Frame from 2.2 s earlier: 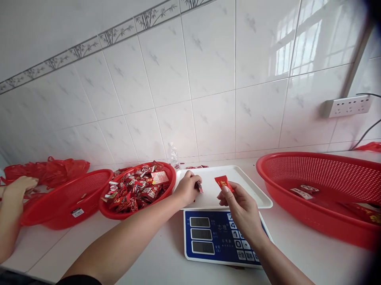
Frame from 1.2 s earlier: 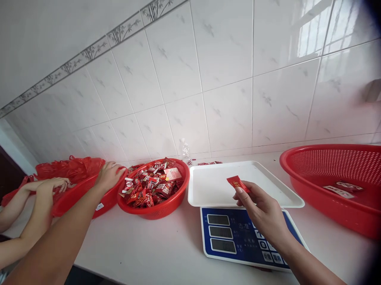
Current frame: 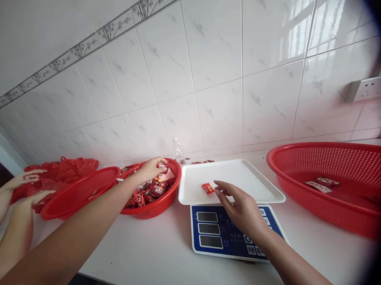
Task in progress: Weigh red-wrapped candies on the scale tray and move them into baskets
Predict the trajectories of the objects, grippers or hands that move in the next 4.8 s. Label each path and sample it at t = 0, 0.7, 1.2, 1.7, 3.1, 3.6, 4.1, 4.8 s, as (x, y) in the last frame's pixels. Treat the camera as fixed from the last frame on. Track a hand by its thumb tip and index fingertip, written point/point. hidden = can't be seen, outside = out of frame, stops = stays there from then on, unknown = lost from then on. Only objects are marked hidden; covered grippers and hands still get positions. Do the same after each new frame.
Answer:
red candy packet with gold print: hidden hidden hidden (162, 168) (199, 176) (199, 176) (199, 176) hidden
long dark red candy packet: hidden hidden hidden hidden hidden hidden (164, 161) (176, 171)
left hand: (168, 169)/(168, 165) (166, 198)/(173, 194) (170, 200)/(171, 195) (169, 177)/(168, 173) unknown
right hand: (218, 190)/(213, 183) (217, 190)/(212, 187) (217, 190)/(212, 187) (218, 190)/(212, 188) (219, 190)/(212, 187) (220, 189)/(212, 187) (220, 188)/(214, 186) (225, 183)/(219, 182)

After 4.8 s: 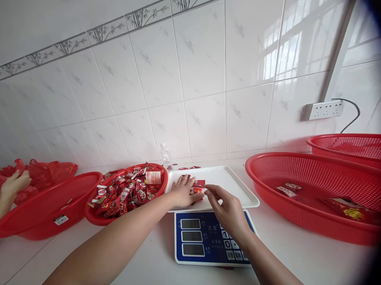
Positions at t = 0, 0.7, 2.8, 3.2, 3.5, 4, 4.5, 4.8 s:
dark red candy packet with white lettering: (187, 193) (187, 193) (187, 193) (187, 193) (192, 192) (198, 189) (196, 195) (197, 194)
long dark red candy packet: (162, 177) (177, 190) (177, 190) (177, 190) (180, 179) (183, 189) stops
right hand: (207, 190)/(203, 189) (205, 192)/(202, 191) (200, 197)/(194, 193) (185, 194)/(179, 187) (174, 206)/(172, 199) (202, 196)/(192, 190) (195, 186)/(195, 189) (200, 187)/(192, 181)

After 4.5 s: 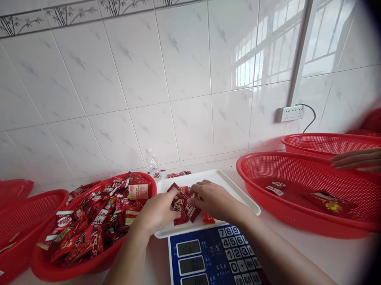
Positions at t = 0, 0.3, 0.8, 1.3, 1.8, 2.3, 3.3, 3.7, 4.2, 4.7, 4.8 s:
dark red candy packet with white lettering: (192, 209) (193, 208) (207, 190) (202, 199) hidden hidden (203, 191) (197, 182) (190, 189) (185, 178) (185, 176)
long dark red candy packet: (178, 204) (178, 206) (177, 213) (176, 220) (176, 213) (172, 211) (177, 202) (176, 188) (179, 193) (177, 183) (174, 181)
left hand: (179, 213)/(184, 198) (178, 212)/(181, 199) (194, 211)/(190, 188) (191, 204)/(184, 191) (185, 218)/(181, 190) (169, 209)/(181, 189) (186, 212)/(183, 197) (182, 193)/(180, 187) (189, 196)/(186, 195) (187, 183)/(182, 178) (186, 178)/(181, 177)
right hand: (191, 199)/(191, 202) (196, 199)/(186, 193) (208, 185)/(204, 191) (208, 206)/(203, 197) (200, 214)/(191, 197) (203, 209)/(184, 199) (204, 193)/(201, 193) (200, 182)/(195, 182) (196, 190)/(188, 188) (188, 177)/(185, 175) (184, 179)/(184, 173)

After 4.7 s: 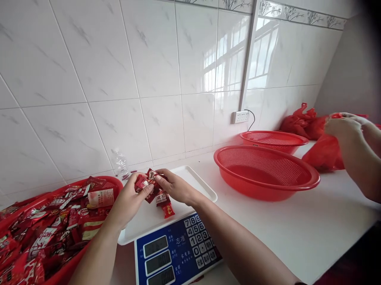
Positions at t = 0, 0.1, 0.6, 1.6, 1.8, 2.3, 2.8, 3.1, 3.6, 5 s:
red candy packet with white label: (162, 199) (162, 199) hidden hidden hidden (200, 145) hidden hidden hidden hidden
dark red candy packet with white lettering: (153, 177) (152, 175) (170, 165) hidden hidden hidden hidden hidden hidden hidden
long dark red candy packet: (142, 184) (139, 182) (164, 170) hidden hidden hidden hidden hidden hidden hidden
pink and red flat packet: (101, 198) (101, 198) (101, 198) (101, 198) (101, 198) (101, 198) (101, 198) (101, 198) (106, 200) (166, 205)
left hand: (153, 182)/(149, 178) (152, 178)/(148, 177) (160, 184)/(157, 166) (136, 179)/(140, 176) (136, 181)/(141, 177) (144, 185)/(148, 180) (165, 220)/(167, 202) (148, 211)/(151, 211) (99, 203)/(109, 196) unknown
right hand: (155, 177)/(152, 175) (150, 178)/(152, 172) (168, 166)/(172, 159) (152, 205)/(150, 195) (155, 201)/(148, 202) (211, 158)/(205, 159) (195, 173)/(192, 171) (152, 181)/(146, 176) (166, 166)/(162, 164) (156, 206)/(147, 194)

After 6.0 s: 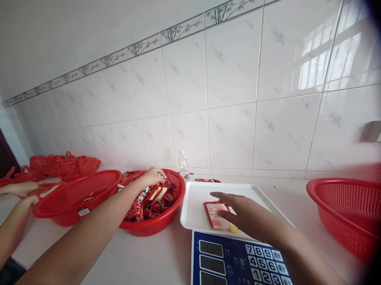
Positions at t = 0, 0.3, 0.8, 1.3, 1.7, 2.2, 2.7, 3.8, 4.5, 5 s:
red KitKat packet: (160, 176) (169, 181) (197, 201) (197, 201) (197, 201) (197, 201) (197, 201) hidden hidden hidden
small red candy with white label: hidden (175, 169) (212, 196) (212, 196) (212, 196) (212, 196) (212, 196) hidden hidden hidden
wide dark red packet with gold lettering: hidden hidden hidden hidden hidden (166, 180) (197, 188) (208, 199) stops
long red packet with checkered end: hidden hidden hidden hidden hidden hidden hidden hidden (163, 184) (199, 188)
left hand: (163, 181)/(165, 178) (179, 173)/(178, 171) (178, 189)/(179, 190) (173, 197)/(170, 193) (174, 196)/(174, 182) (166, 189)/(170, 179) (202, 193)/(205, 184) (165, 200)/(170, 191) (165, 192)/(165, 192) (197, 190)/(196, 188)
right hand: (219, 208)/(210, 195) (221, 208)/(212, 193) (222, 206)/(212, 194) (226, 220)/(214, 199) (229, 218)/(215, 199) (224, 214)/(215, 197) (230, 206)/(222, 193) (229, 203)/(221, 191) stops

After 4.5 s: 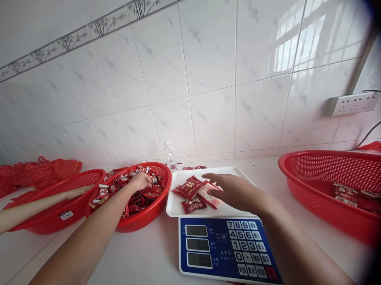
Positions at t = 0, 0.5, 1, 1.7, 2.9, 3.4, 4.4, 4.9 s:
wide dark red packet with gold lettering: (190, 187) (190, 187) (193, 188) (189, 179) hidden hidden (190, 188) (192, 192)
long red packet with checkered end: (149, 179) (182, 177) (194, 174) (212, 169) (191, 190) (192, 177) (223, 175) (208, 180)
left hand: (151, 187)/(151, 186) (179, 180)/(179, 178) (188, 193)/(194, 184) (187, 180)/(188, 174) (174, 173)/(183, 188) (190, 179)/(202, 177) (191, 191)/(192, 187) (187, 192)/(195, 183)
right hand: (210, 189)/(203, 177) (210, 189)/(202, 177) (208, 201)/(199, 193) (215, 174)/(210, 172) (193, 196)/(214, 209) (194, 184)/(207, 202) (220, 174)/(223, 184) (207, 176)/(209, 185)

